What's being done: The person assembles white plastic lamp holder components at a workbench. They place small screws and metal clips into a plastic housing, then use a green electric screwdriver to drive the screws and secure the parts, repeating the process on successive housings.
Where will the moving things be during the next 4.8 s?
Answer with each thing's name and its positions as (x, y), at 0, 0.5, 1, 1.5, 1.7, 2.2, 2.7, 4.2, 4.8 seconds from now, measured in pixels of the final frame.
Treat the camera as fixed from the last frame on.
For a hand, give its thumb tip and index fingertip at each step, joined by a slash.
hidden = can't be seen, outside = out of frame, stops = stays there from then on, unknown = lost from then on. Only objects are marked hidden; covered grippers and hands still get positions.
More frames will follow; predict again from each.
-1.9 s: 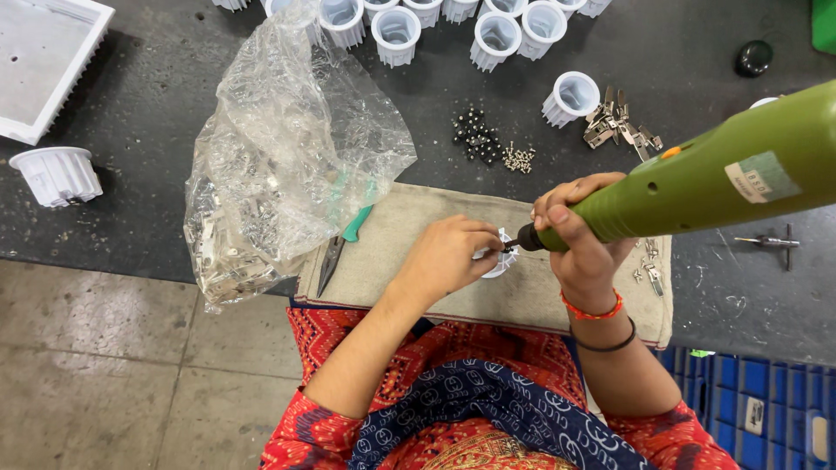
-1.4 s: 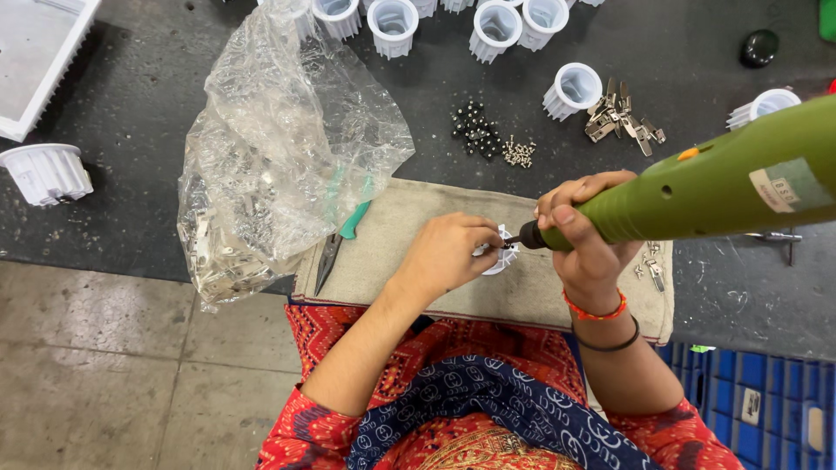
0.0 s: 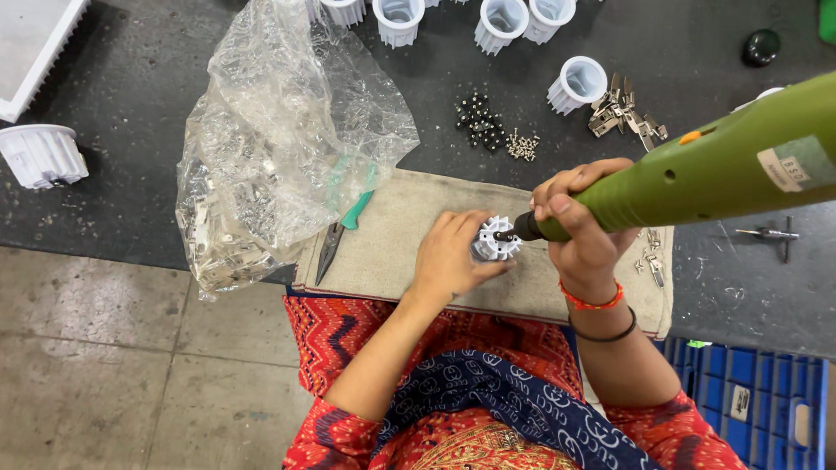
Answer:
green electric screwdriver: (705, 170) (679, 153) (704, 109) (726, 165) (705, 165) (688, 128) (727, 52) (760, 38) (760, 38)
left hand: (510, 264)/(491, 212) (508, 259)/(490, 209) (500, 267)/(491, 208) (514, 255)/(499, 208) (515, 253)/(501, 206) (510, 254)/(506, 190) (516, 253)/(488, 191) (504, 251)/(483, 189) (492, 258)/(488, 192)
right hand: (558, 197)/(581, 184) (540, 193)/(564, 172) (556, 181)/(579, 154) (571, 195)/(594, 175) (561, 196)/(584, 178) (559, 188)/(571, 168) (620, 200)/(590, 154) (589, 181)/(589, 169) (500, 245)/(507, 228)

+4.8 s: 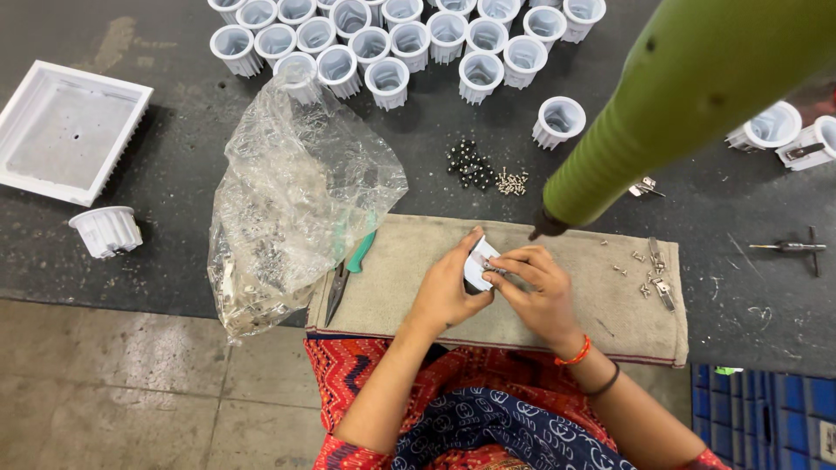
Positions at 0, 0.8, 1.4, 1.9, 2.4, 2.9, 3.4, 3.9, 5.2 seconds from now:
small silver screw: hidden hidden hidden (525, 195) (500, 267) (498, 265) (496, 264) hidden hidden
left hand: (489, 293)/(478, 229) (499, 275)/(490, 230) stops
right hand: (491, 280)/(495, 262) (538, 190)/(535, 182) (513, 183)/(514, 180) (516, 190)/(521, 185) (507, 273)/(505, 261) (501, 273)/(495, 268) (505, 262)/(503, 258) (509, 244)/(506, 239) (502, 274)/(495, 265)

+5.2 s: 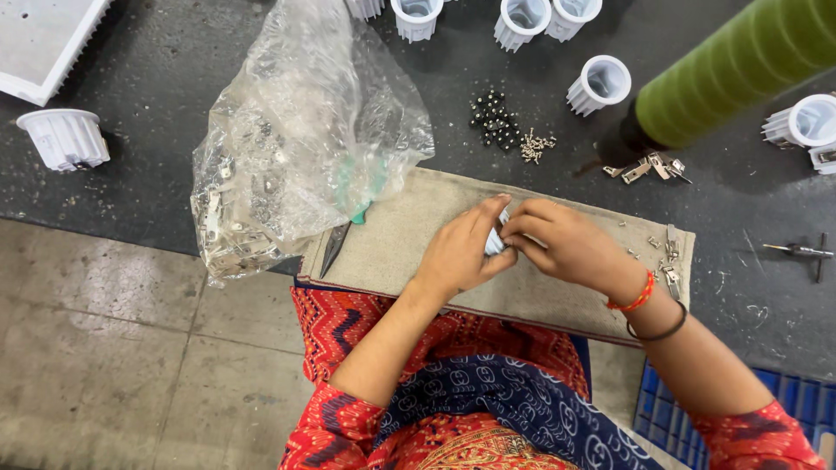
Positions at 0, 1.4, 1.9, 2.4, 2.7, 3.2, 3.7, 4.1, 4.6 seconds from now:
green electric screwdriver: (738, 65) (738, 65) (738, 65) (738, 65) (738, 65) (738, 65) (738, 65) (738, 65) (738, 153)
right hand: (515, 246)/(509, 236) (508, 239)/(507, 228) (509, 237)/(510, 228) (509, 234)/(517, 230) (506, 236)/(514, 231) (518, 254)/(510, 241) (510, 235)/(513, 228) (650, 154)/(653, 144) (671, 152)/(703, 128)

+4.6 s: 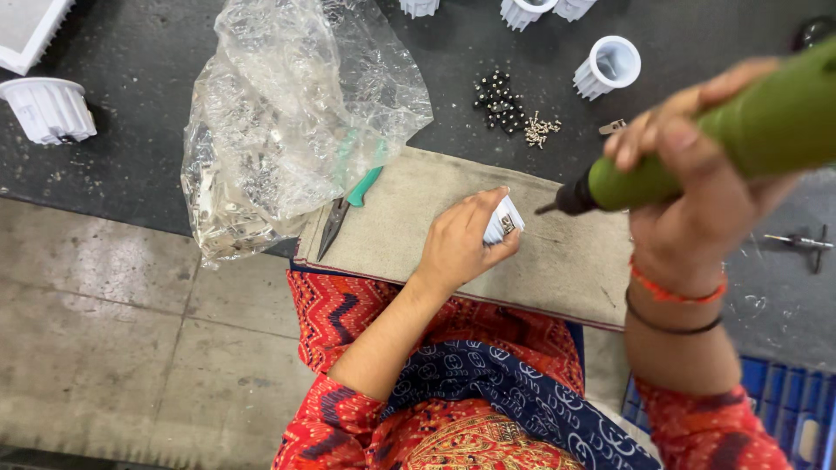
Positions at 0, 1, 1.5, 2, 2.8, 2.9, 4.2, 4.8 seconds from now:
green electric screwdriver: (745, 137) (715, 192) (709, 196) (701, 206) (670, 189) (670, 186) (611, 145) (743, 176)
white plastic lamp holder housing: (502, 221) (500, 220) (500, 220) (501, 222) (506, 213) (507, 214) (502, 195) (472, 234)
metal spring clip: (506, 222) (505, 222) (505, 221) (505, 222) (512, 216) (513, 216) (509, 206) hidden
small silver screw: (507, 226) (507, 224) (508, 222) (508, 223) (513, 216) (513, 213) (511, 205) hidden
left hand: (517, 230)/(502, 187) (514, 232)/(502, 187) (514, 231)/(502, 187) (517, 232)/(503, 189) (521, 227)/(507, 180) (521, 227)/(506, 180) (520, 217)/(506, 172) (478, 273)/(450, 217)
right hand: (676, 135)/(710, 111) (627, 188)/(661, 171) (624, 191)/(658, 169) (617, 196)/(654, 177) (620, 186)/(658, 167) (623, 185)/(665, 162) (607, 196)/(644, 163) (633, 196)/(662, 173)

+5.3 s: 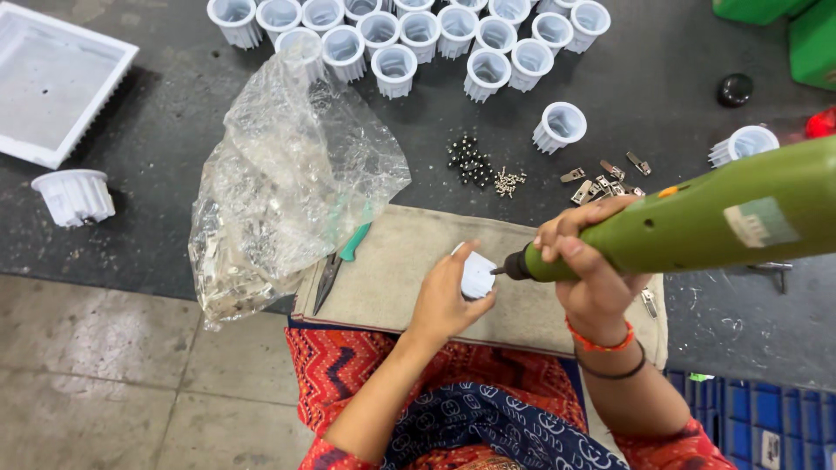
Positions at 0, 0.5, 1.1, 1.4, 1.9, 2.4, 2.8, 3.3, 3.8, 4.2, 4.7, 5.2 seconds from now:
green electric screwdriver: (699, 219) (645, 205) (630, 152) (610, 44) stops
metal spring clip: hidden hidden hidden hidden hidden (486, 257) (468, 255) (475, 263) stops
small silver screw: hidden hidden hidden hidden hidden hidden hidden hidden (522, 177) (496, 251) (480, 267) (484, 276)
left hand: (494, 291)/(477, 239) (492, 290)/(477, 240) (497, 274)/(474, 228) (491, 283)/(470, 236) (480, 281)/(462, 233) (482, 283)/(459, 230) (480, 287)/(464, 230) (485, 275)/(474, 234) (490, 273)/(476, 230) (490, 273)/(474, 232) (489, 277)/(474, 233) (492, 282)/(477, 236)
right hand: (569, 241)/(598, 215) (541, 241)/(565, 214) (557, 214)/(571, 175) (634, 236)/(625, 200) (568, 184)/(564, 169) (488, 272)/(491, 256) (477, 273)/(479, 260) (535, 211)/(525, 198) (522, 173)/(523, 171) (502, 258)/(500, 246) (493, 276)/(485, 267) (495, 278)/(491, 269)

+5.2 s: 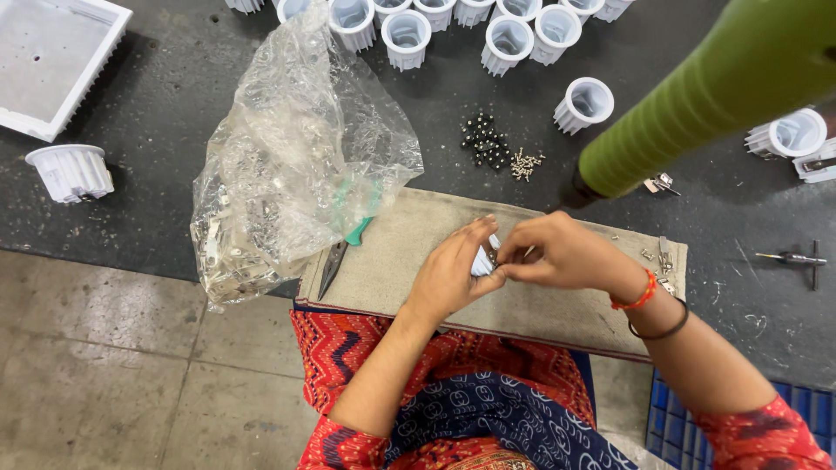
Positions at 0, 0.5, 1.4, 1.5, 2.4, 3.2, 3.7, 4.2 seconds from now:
green electric screwdriver: (718, 85) (718, 85) (718, 85) (718, 85) (718, 85) (718, 85) (718, 85) (715, 172)
small silver screw: (498, 266) (485, 264) (517, 256) (520, 255) (516, 247) (489, 253) (493, 258) (493, 258)
right hand: (508, 269)/(505, 260) (494, 266)/(504, 259) (522, 262)/(524, 254) (523, 259)/(525, 253) (519, 255)/(521, 245) (495, 254)/(499, 249) (588, 160)/(578, 166) (606, 176)/(643, 157)

